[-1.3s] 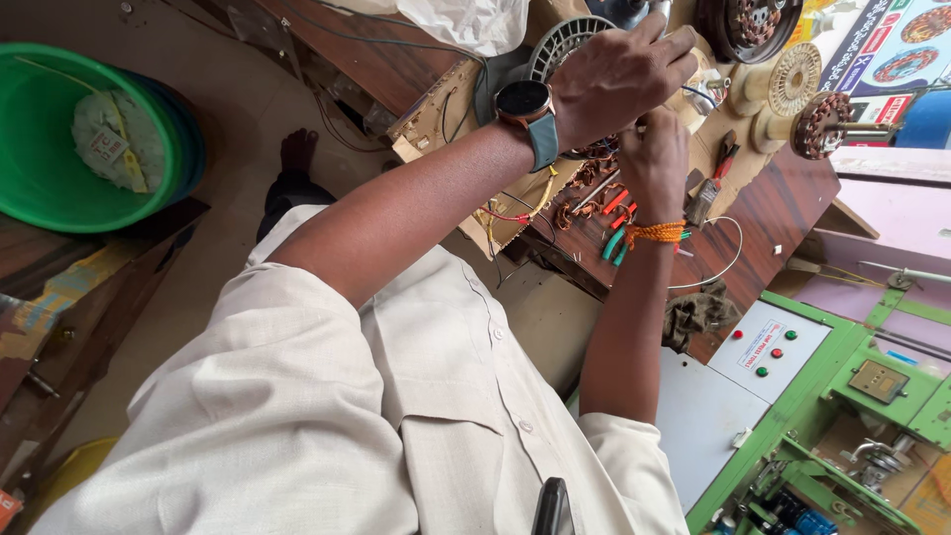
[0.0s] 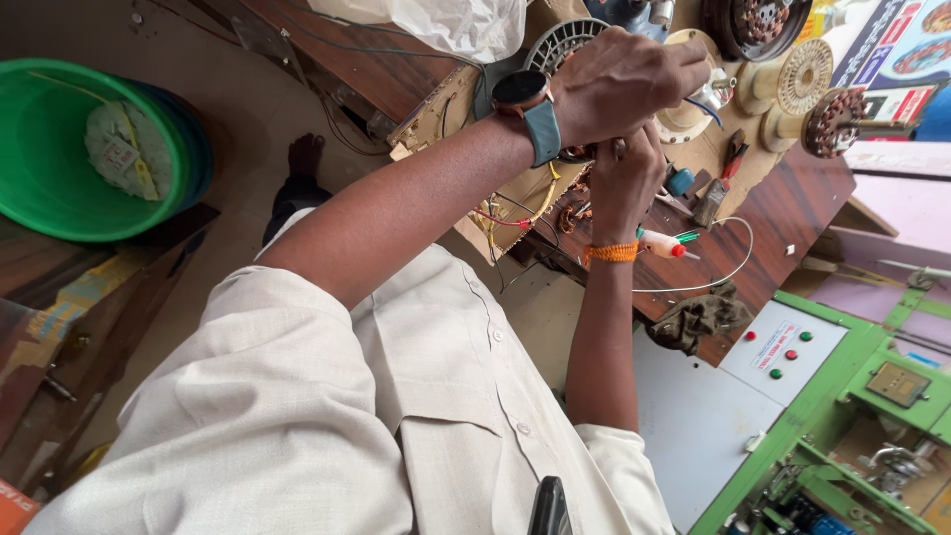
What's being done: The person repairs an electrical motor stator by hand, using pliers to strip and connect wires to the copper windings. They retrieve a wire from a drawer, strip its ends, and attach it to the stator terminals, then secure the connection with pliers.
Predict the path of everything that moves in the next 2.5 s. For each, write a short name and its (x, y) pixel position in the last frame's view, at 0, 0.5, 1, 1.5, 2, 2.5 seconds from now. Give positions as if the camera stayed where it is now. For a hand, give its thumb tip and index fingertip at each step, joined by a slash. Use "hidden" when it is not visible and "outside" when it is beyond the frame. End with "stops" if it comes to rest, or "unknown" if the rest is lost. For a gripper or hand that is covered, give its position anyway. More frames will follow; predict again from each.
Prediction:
short blue wire: (701, 106) (698, 115) (682, 103) (688, 58) (676, 118) (669, 94)
left hand: (671, 83)/(685, 69) (673, 85)/(684, 76) (642, 91)/(659, 72) (647, 77)/(670, 35) (649, 104)/(648, 93) (653, 94)/(662, 67)
right hand: (604, 130)/(613, 125) (595, 139)/(606, 132) (600, 136)/(606, 140) (598, 135)/(607, 125) (608, 154)/(603, 151) (643, 465)/(576, 466)

